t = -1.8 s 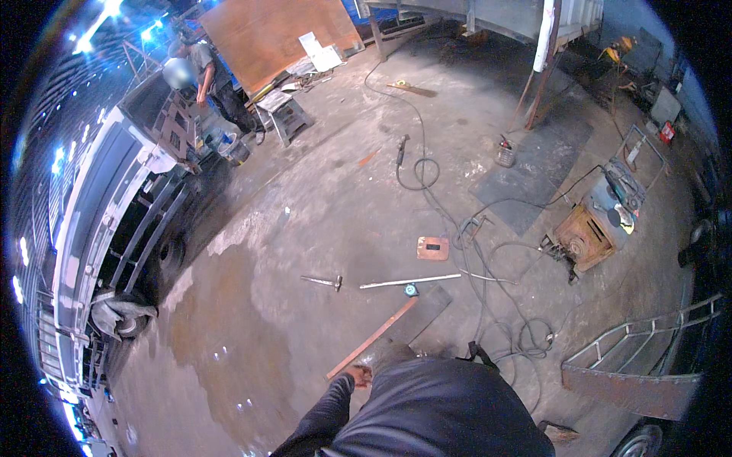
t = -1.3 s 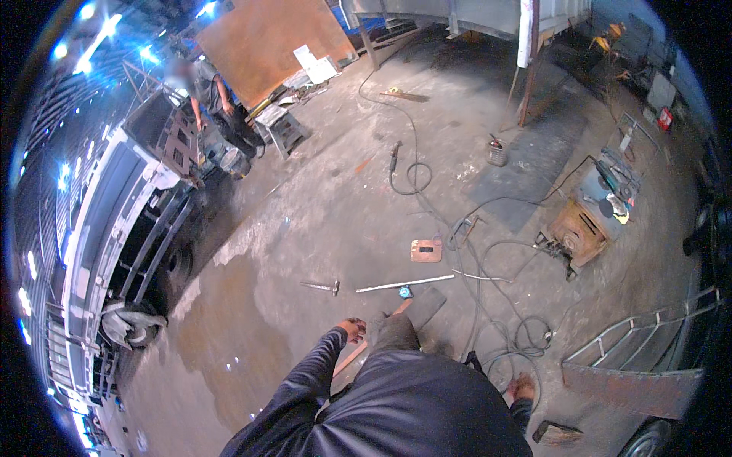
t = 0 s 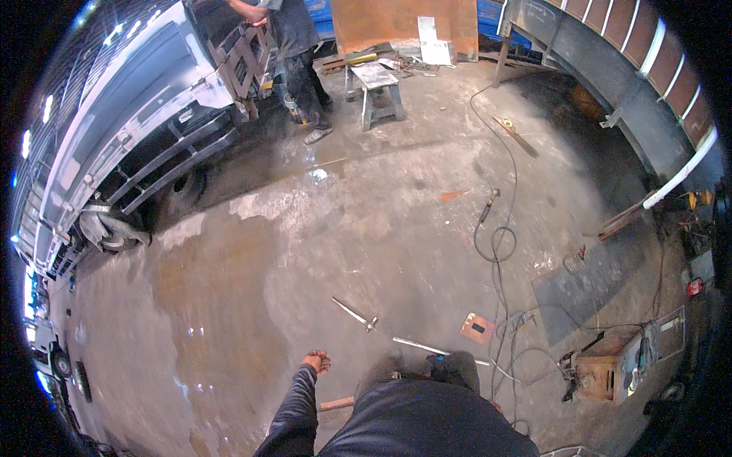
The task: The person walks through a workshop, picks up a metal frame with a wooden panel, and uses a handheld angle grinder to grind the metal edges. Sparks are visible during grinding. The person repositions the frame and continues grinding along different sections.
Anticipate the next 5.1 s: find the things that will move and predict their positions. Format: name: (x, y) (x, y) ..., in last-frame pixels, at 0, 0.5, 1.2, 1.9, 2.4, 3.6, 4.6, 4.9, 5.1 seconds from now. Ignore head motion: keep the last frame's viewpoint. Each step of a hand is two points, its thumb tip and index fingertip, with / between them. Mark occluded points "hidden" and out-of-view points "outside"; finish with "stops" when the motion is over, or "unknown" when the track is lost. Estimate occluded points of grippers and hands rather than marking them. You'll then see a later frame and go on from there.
left hand: (323, 354)/(325, 354) (340, 332)/(342, 334) (369, 221)/(372, 227) (365, 127)/(365, 130) (397, 141)/(396, 146) (495, 97)/(494, 104) (474, 112)/(475, 118) (480, 129)/(480, 133) (485, 133)/(484, 134)
right hand: (493, 394)/(491, 398) (474, 341)/(471, 346) (497, 260)/(494, 258) (484, 164)/(482, 165) (468, 113)/(467, 114) (389, 96)/(386, 95) (402, 99)/(403, 99) (394, 108)/(395, 108) (388, 116)/(389, 117)

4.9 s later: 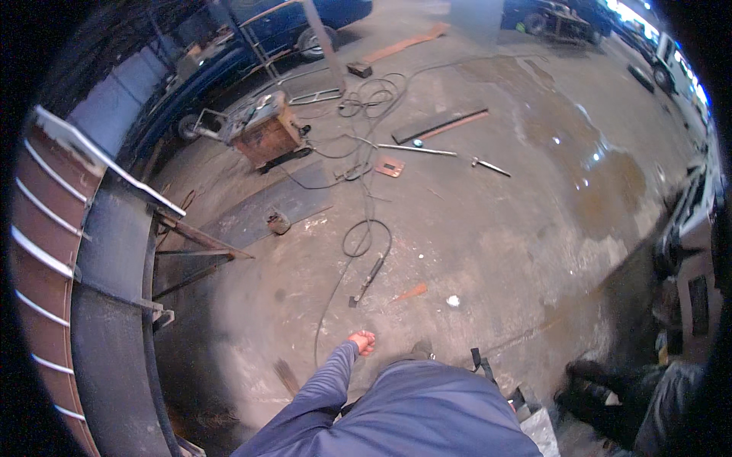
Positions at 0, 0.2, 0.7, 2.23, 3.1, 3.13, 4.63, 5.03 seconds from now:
steel try square: hidden hidden hidden hidden hidden hidden (229, 151) (215, 112)
left hand: (373, 339)/(374, 337) (365, 340)/(366, 338) (377, 311)/(379, 310) (325, 208)/(326, 211) (263, 145)/(263, 147) (259, 144)/(258, 146) (221, 159)/(221, 160) (220, 119)/(218, 120)
right hand: (497, 398)/(496, 400) (511, 361)/(509, 363) (523, 279)/(520, 281) (415, 154)/(411, 157) (383, 129)/(383, 135) (380, 127)/(379, 133) (352, 107)/(354, 111) (348, 103)/(349, 103)

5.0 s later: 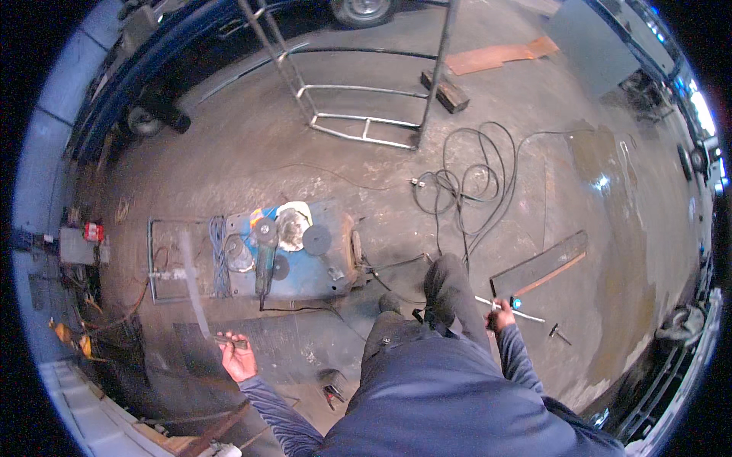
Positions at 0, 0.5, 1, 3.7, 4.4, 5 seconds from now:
steel try square: (196, 299) (440, 213) (568, 137) outside outside outside
left hand: (230, 345)/(221, 334) (448, 223)/(440, 207) (570, 172)/(571, 159) unknown
right hand: (494, 311)/(493, 303) (511, 219)/(504, 216) (576, 156)/(566, 159) outside outside outside

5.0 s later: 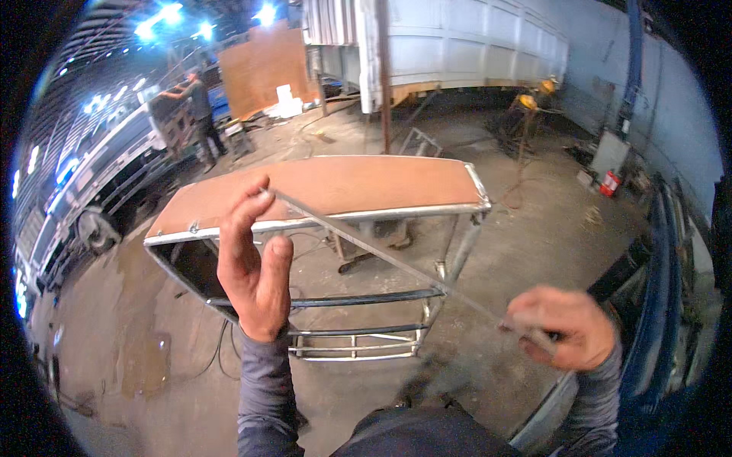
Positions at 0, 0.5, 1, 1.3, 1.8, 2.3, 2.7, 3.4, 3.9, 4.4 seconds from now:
steel try square: (412, 272) (394, 180) (401, 194) (405, 196) (421, 201) (412, 205) (409, 203) (411, 203) stops
left hand: (284, 236)/(265, 195) (223, 240)/(215, 226) (299, 290)/(287, 278) (347, 317)/(329, 307) (476, 237)/(452, 238) (481, 212)/(449, 206) (476, 212)/(443, 207) (479, 209)/(444, 204) (480, 209)/(443, 204) (486, 206)/(446, 201)
right hand: (531, 354)/(512, 319) (473, 176)/(448, 167) (468, 184)/(443, 179) (459, 173)/(442, 174) (459, 168)/(448, 171) (463, 173)/(450, 178) stops

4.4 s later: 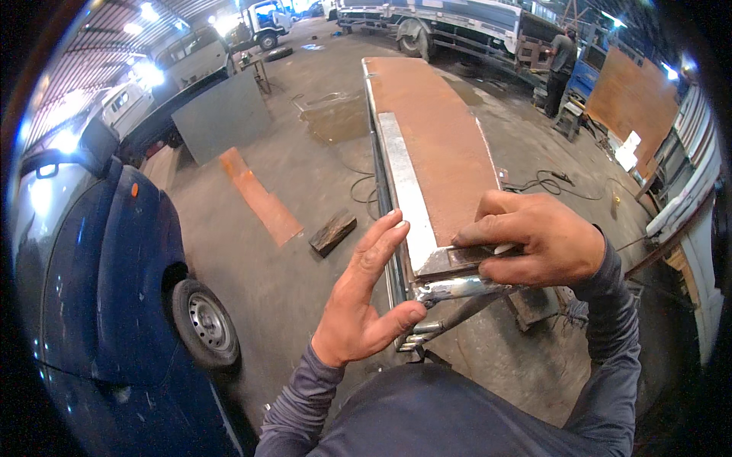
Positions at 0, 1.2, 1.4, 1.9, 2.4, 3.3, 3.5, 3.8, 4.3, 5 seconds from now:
steel try square: (412, 197) (412, 193) (418, 195) (429, 199) (429, 199) (429, 199) (429, 199) (429, 199) (409, 181) (413, 182)
white chalk stick: (503, 248) (506, 226) (496, 231) (468, 244) (435, 258) (424, 259) (425, 266) (423, 268) (419, 255) (451, 242)
left hand: (432, 309)/(411, 231) (415, 297)/(389, 231) (380, 267)/(371, 226) (376, 239)/(410, 230) (396, 228)/(421, 219) (400, 245)/(423, 209) (398, 250)/(420, 208) (399, 248)/(417, 205) (401, 252)/(421, 208) (385, 229)/(410, 201)
right hand: (491, 267)/(467, 242) (491, 248)/(469, 220) (509, 225)/(470, 205) (498, 224)/(477, 197) (443, 258)/(438, 252) (441, 256)/(438, 247) (444, 262)/(437, 252) (441, 263)/(430, 252) (441, 249)/(435, 234) (473, 241)/(459, 205)

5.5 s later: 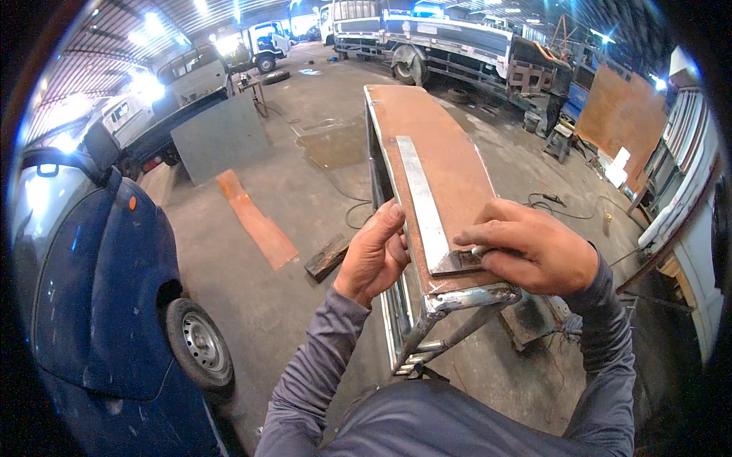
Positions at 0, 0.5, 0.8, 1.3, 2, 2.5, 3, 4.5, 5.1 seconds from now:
steel try square: (424, 209) (424, 204) (422, 201) (422, 200) (425, 205) (422, 192) (402, 206) (413, 231) (418, 227)
white chalk stick: (479, 250) hidden hidden hidden (470, 242) (466, 221) (470, 234) (478, 282) (483, 270)
left hand: (398, 206)/(419, 196) (424, 202)/(436, 195) (427, 204)/(441, 193) (426, 204)/(439, 191) (402, 200)/(441, 198) (404, 250)/(432, 249) (396, 240)/(421, 247) (403, 213)/(394, 180) (404, 201)/(396, 176)
right hand: (491, 267)/(469, 246) (470, 286)/(451, 273) (463, 292)/(451, 278) (462, 286)/(444, 274) (474, 265)/(464, 240) (465, 246)/(454, 229) (478, 255)/(459, 239) (479, 299)/(466, 275) (484, 289)/(468, 266)

